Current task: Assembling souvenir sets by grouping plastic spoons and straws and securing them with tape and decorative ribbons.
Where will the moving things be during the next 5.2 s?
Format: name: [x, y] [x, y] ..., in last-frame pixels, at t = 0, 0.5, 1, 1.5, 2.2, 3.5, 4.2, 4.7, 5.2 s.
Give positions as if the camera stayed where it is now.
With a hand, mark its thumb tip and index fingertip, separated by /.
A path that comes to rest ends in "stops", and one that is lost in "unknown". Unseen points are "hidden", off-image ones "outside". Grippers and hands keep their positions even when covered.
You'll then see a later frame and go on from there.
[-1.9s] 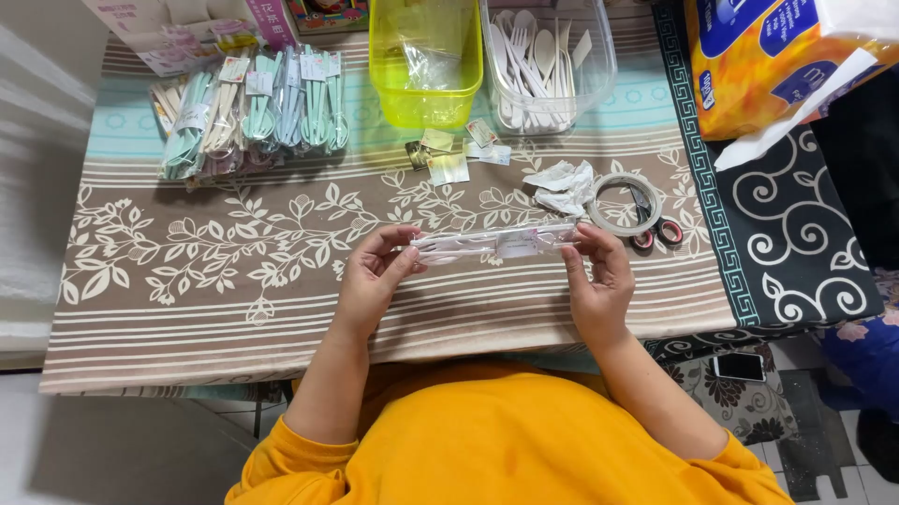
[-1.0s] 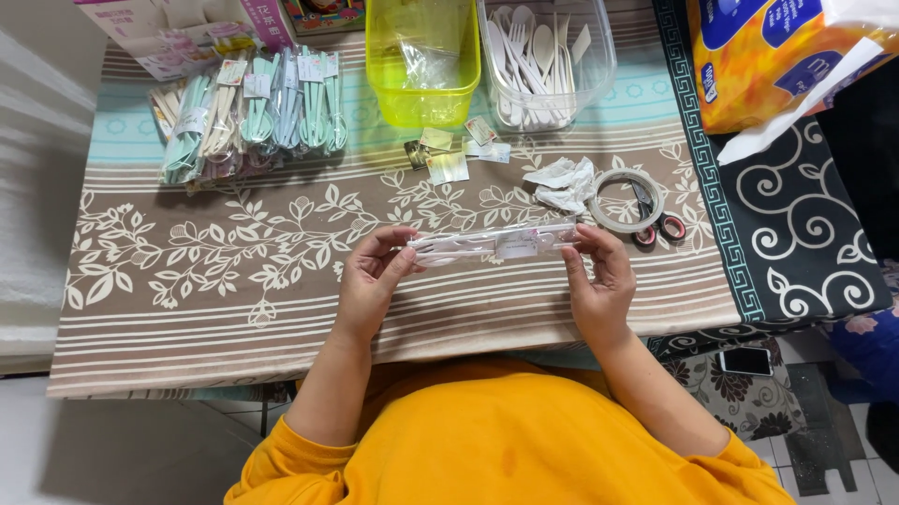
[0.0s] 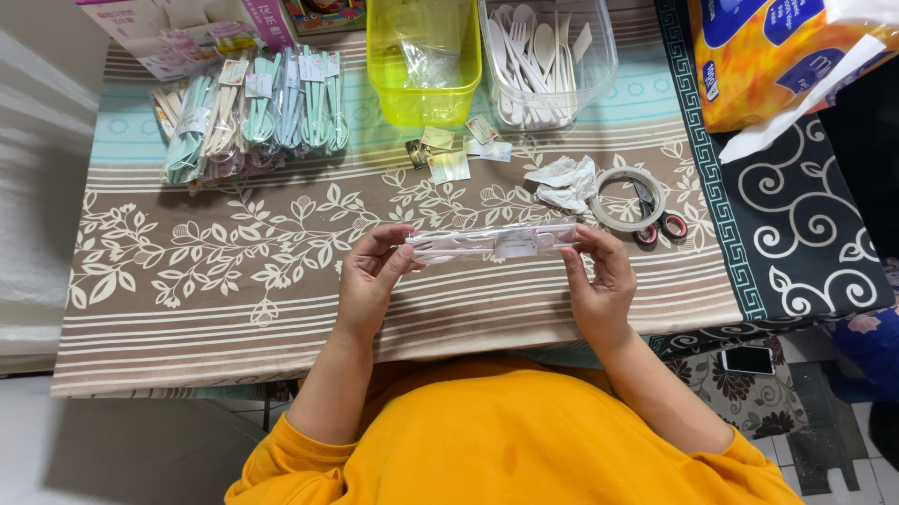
wrapped pale pink cutlery set: [493, 243] [494, 244] [498, 248] [486, 246] [280, 89] stops
left hand: [406, 246]/[409, 229] [420, 256]/[424, 246] [425, 259]/[424, 244] [431, 264]/[433, 239] [296, 167]/[266, 147] [360, 172]/[361, 160] stops
right hand: [565, 250]/[581, 226] [562, 251]/[570, 248] [566, 255]/[572, 255] [560, 258]/[584, 229] [554, 256]/[574, 227] [575, 72]/[568, 65] [523, 75]/[536, 76] [536, 49]/[538, 60] [524, 56]/[537, 64]

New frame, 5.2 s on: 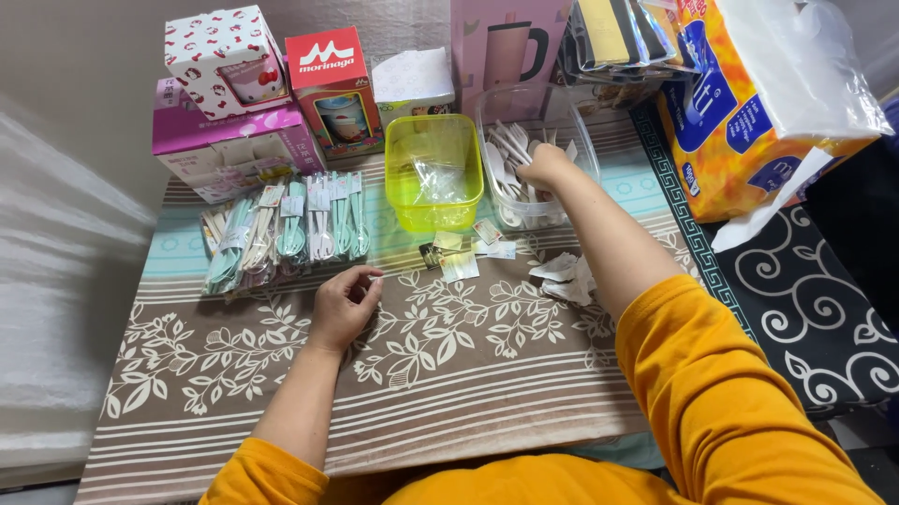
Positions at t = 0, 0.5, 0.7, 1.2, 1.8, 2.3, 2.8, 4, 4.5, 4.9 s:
pale pink plastic spoon: hidden hidden [508, 163] [528, 107] [501, 339] [510, 326] [527, 312] [535, 315] stops
pale pink plastic fork: hidden hidden hidden hidden [509, 343] [525, 336] [541, 328] [549, 319] stops
pale pink chopstick: [514, 144] [524, 137] [529, 133] [545, 120] [520, 298] [508, 317] [521, 309] [536, 321] stops
pale pink chopstick: hidden hidden hidden hidden hidden hidden [554, 343] [560, 323] stops
left hand: [380, 282]/[383, 274] [380, 282]/[383, 275] [381, 282]/[383, 275] [381, 281]/[385, 275] [385, 284]/[388, 278] [385, 284]/[387, 278] [410, 293]/[410, 284] [463, 255]/[465, 243] [431, 175]/[433, 168] [441, 193]/[437, 188]
right hand: [523, 171]/[536, 176] [519, 193]/[524, 196] [516, 185]/[525, 195] [528, 128]/[529, 144] [528, 319]/[538, 322] [521, 345]/[523, 335] [526, 300]/[533, 285] [573, 294]/[570, 262] [561, 272]/[570, 252] [558, 273]/[567, 253]

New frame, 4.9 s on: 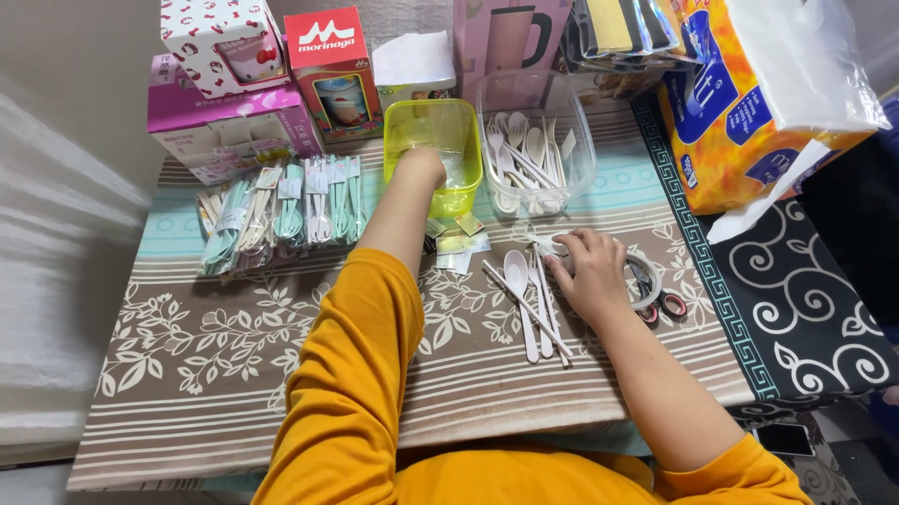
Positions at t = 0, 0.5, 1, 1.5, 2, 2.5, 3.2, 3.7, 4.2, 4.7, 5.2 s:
crumpled white tissue: [552, 245] [552, 245] [552, 245] [552, 245] [552, 245] [552, 245] [555, 256] [565, 243] [549, 264] [541, 271] [557, 276]
empty clear plastic sleeve: hidden [440, 136] [397, 323] [421, 309] [394, 296] stops
left hand: [435, 179]/[431, 174] [440, 145]/[432, 140] [413, 289]/[406, 283] [462, 362]/[451, 310] [467, 302]/[452, 267] [475, 311]/[477, 299] [465, 281]/[474, 269] [457, 276]/[465, 266] [491, 294]/[492, 265] [544, 271]/[544, 247] [535, 312]/[513, 310]
right hand: [548, 261]/[558, 241] [549, 257]/[558, 240] [555, 251]/[565, 237] [550, 261]/[558, 249] [527, 319]/[528, 310] [531, 309]/[532, 301] [578, 275]/[576, 261] [583, 257]/[577, 243] [576, 260]/[566, 249] [540, 272]/[543, 263] [567, 278]/[569, 258]

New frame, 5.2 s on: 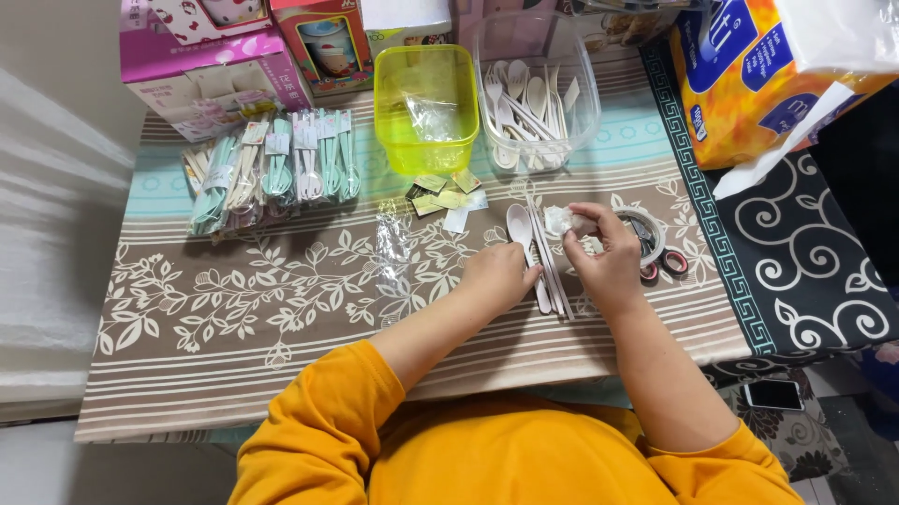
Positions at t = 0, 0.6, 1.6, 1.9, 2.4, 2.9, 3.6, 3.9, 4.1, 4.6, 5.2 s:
pale pink plastic spoon: [528, 252] [481, 195] [481, 253] [473, 246] [481, 255] [480, 254] [477, 248] [479, 249] [486, 240] [514, 226] [481, 220]
crumpled white tissue: [560, 222] [564, 156] [480, 211] [474, 198] [493, 205] [489, 203] [481, 211] [491, 207] [536, 175] [534, 179] [514, 192]
left hand: [537, 269]/[513, 268] [483, 217]/[480, 183] [483, 261]/[481, 227] [472, 253]/[469, 213] [480, 265]/[479, 223] [480, 266]/[478, 220] [477, 264]/[475, 220] [480, 265]/[477, 220] [485, 266]/[483, 218] [501, 268]/[502, 251] [483, 245]/[476, 212]
right hand: [570, 233]/[573, 212] [573, 170]/[574, 145] [492, 222]/[486, 208] [495, 217]/[474, 196] [494, 217]/[497, 211] [492, 211]/[493, 196] [488, 222]/[488, 213] [501, 214]/[502, 203] [538, 187]/[537, 175] [540, 185]/[534, 187] [478, 236]/[481, 247]

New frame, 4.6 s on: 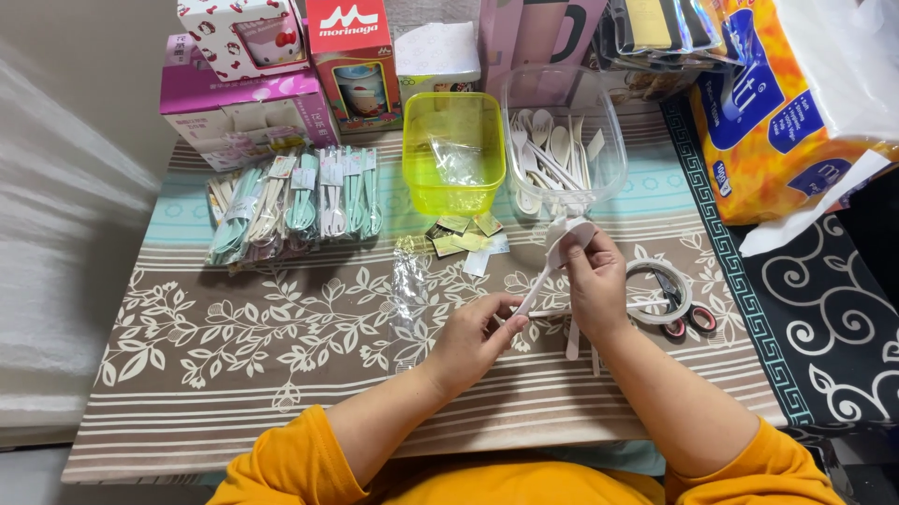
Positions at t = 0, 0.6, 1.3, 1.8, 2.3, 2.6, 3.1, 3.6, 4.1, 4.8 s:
pale pink plastic spoon: [544, 278] [512, 270] [505, 313] [501, 323] [507, 325] [509, 304] [520, 273] [506, 291] [488, 289] [471, 265]
crumpled white tissue: [566, 231] [547, 244] [522, 261] [500, 257] [506, 254] [502, 256] [500, 259] [498, 323] [496, 329] [529, 251]
left hand: [526, 318]/[527, 300] [511, 296]/[503, 261] [517, 306]/[511, 295] [515, 311]/[514, 276] [524, 320]/[524, 313] [519, 309]/[514, 304] [512, 303]/[511, 297] [501, 287]/[506, 276] [491, 278]/[485, 270] [480, 266]/[483, 265]
right hand: [569, 235]/[562, 237] [504, 284]/[506, 295] [541, 267]/[526, 251] [524, 270]/[503, 255] [526, 266]/[508, 253] [528, 255]/[515, 251] [522, 271]/[521, 264] [504, 282]/[504, 312] [490, 300]/[508, 324] [554, 256]/[539, 262]

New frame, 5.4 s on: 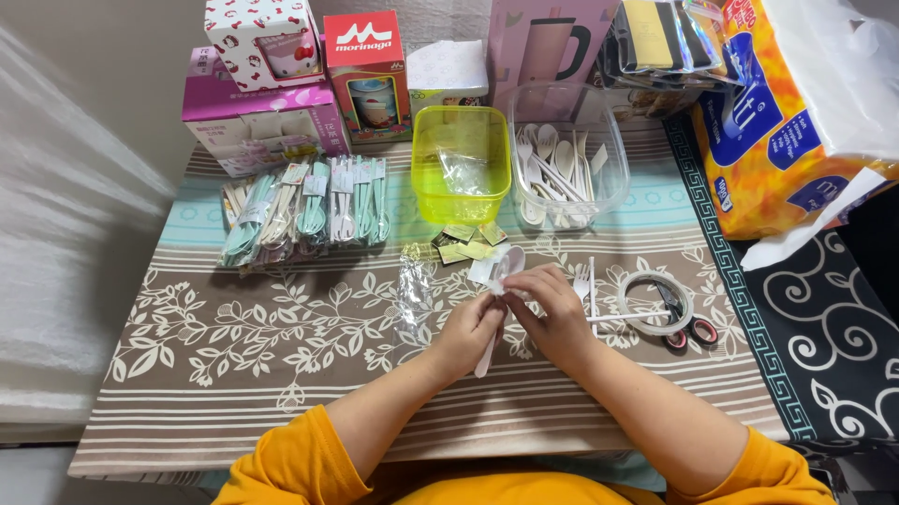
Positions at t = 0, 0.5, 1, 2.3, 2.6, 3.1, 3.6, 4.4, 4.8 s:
pale pink plastic spoon: [497, 311] [493, 308] [503, 319] [504, 318] [505, 316] [541, 280] [494, 300] [480, 283] [523, 332]
crumpled white tissue: [493, 269] [495, 280] [523, 278] [520, 275] [499, 264] [538, 260] [515, 338] [588, 301] [596, 297]
left hand: [500, 306]/[504, 322] [497, 302]/[501, 322] [509, 314]/[506, 332] [508, 314]/[507, 333] [512, 309]/[509, 334] [513, 309]/[513, 332] [504, 295]/[512, 274] [497, 278]/[495, 275] [439, 291]/[399, 273]
right hand: [505, 292]/[501, 282] [508, 297]/[495, 283] [517, 284]/[518, 275] [516, 280]/[519, 259] [543, 262]/[535, 255] [552, 257]/[552, 254] [505, 303]/[508, 324] [553, 301]/[556, 272] [560, 361]/[552, 350]

